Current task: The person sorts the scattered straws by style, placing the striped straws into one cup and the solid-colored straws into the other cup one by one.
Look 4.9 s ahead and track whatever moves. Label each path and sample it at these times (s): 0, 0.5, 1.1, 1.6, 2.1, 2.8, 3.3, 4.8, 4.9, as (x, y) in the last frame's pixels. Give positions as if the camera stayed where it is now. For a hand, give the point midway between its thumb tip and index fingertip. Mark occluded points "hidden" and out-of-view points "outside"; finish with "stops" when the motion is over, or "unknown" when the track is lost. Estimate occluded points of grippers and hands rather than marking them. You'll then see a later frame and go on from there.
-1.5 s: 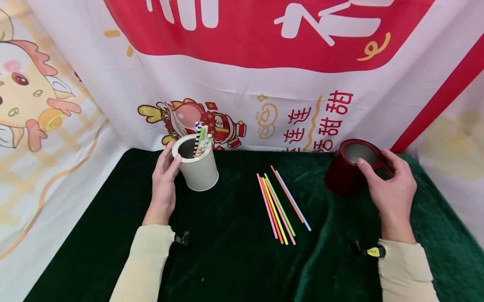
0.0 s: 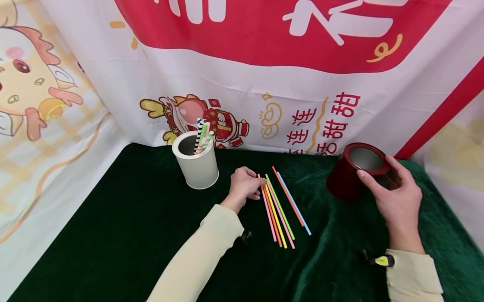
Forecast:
pink straw: (267, 208) (261, 213) (262, 213) (265, 204) (276, 179) (307, 153) (326, 127) (351, 156) (352, 156)
left hand: (258, 179) (259, 181) (259, 175) (259, 165) (266, 141) (287, 121) (306, 105) (345, 145) (346, 146)

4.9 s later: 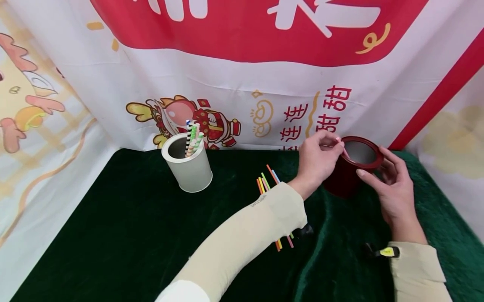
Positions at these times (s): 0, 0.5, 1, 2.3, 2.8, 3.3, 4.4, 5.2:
orange straw: (261, 188) (261, 188) (261, 188) (261, 188) (261, 188) (261, 188) (269, 217) (267, 200)
left hand: (339, 141) (340, 144) (340, 144) (258, 172) (255, 179) (256, 177) (258, 178) (255, 161)

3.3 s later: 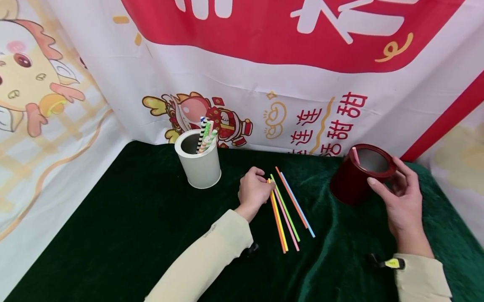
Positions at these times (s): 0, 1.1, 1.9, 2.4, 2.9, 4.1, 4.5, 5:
orange straw: (276, 219) (277, 218) (277, 201) (285, 184) (297, 162) (348, 147) (360, 150) (355, 152)
left hand: (265, 178) (267, 179) (266, 161) (270, 144) (276, 133) (320, 126) (337, 131) (341, 138)

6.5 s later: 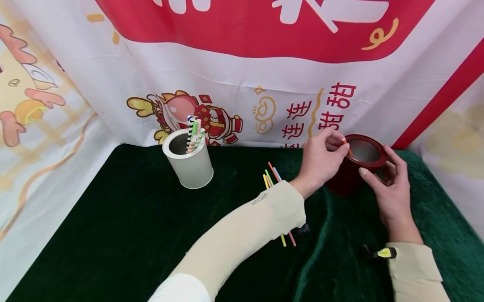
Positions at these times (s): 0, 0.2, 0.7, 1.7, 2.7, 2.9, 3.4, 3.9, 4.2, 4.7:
yellow straw: (266, 181) (266, 181) (266, 181) (266, 181) (266, 181) (266, 181) (266, 181) (266, 181) (266, 181) (275, 213)
left hand: (343, 143) (344, 142) (343, 142) (338, 142) (264, 169) (255, 173) (256, 178) (261, 175) (263, 178) (263, 183)

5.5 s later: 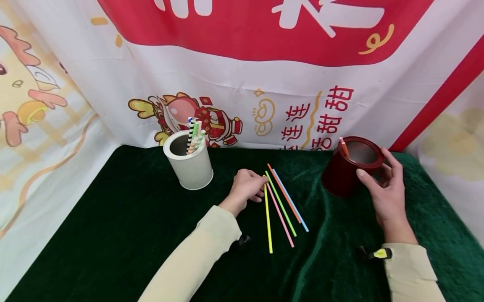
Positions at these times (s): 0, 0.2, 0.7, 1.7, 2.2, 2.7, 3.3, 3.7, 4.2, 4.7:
yellow straw: (268, 218) (270, 212) (275, 198) (290, 168) (300, 147) (321, 132) (336, 136) (343, 139) (346, 144) (345, 148)
left hand: (262, 180) (261, 178) (260, 164) (271, 137) (279, 123) (298, 115) (321, 119) (335, 124) (341, 134) (341, 143)

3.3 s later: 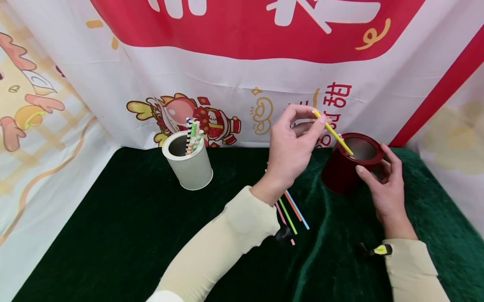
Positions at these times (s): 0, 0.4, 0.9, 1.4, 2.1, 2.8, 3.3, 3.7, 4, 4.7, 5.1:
yellow straw: (334, 133) (341, 136) (344, 141) (344, 145) stops
left hand: (318, 116) (333, 121) (340, 131) (339, 140) (341, 144) (335, 142) (319, 158) (289, 168) (272, 174) (265, 180) (264, 179)

